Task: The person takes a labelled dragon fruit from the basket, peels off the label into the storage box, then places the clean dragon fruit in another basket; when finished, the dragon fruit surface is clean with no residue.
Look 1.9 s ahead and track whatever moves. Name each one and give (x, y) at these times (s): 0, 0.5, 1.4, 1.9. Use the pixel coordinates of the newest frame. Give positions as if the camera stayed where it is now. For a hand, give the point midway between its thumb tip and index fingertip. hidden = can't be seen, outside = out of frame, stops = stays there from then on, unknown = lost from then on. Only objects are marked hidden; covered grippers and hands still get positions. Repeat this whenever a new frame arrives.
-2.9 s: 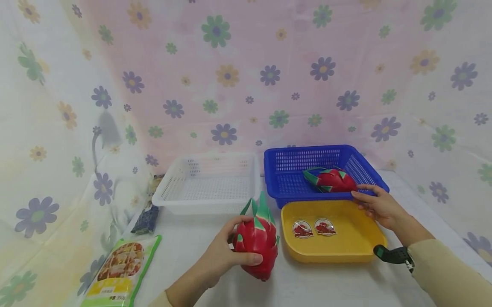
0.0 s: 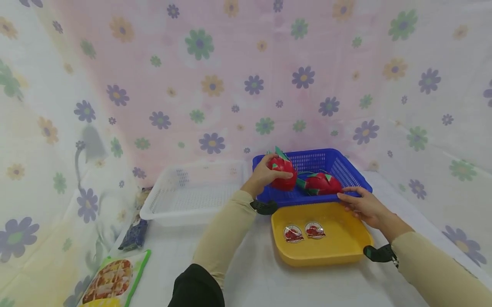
red dragon fruit with green tips: (282, 172) (282, 173) (283, 182) (290, 186)

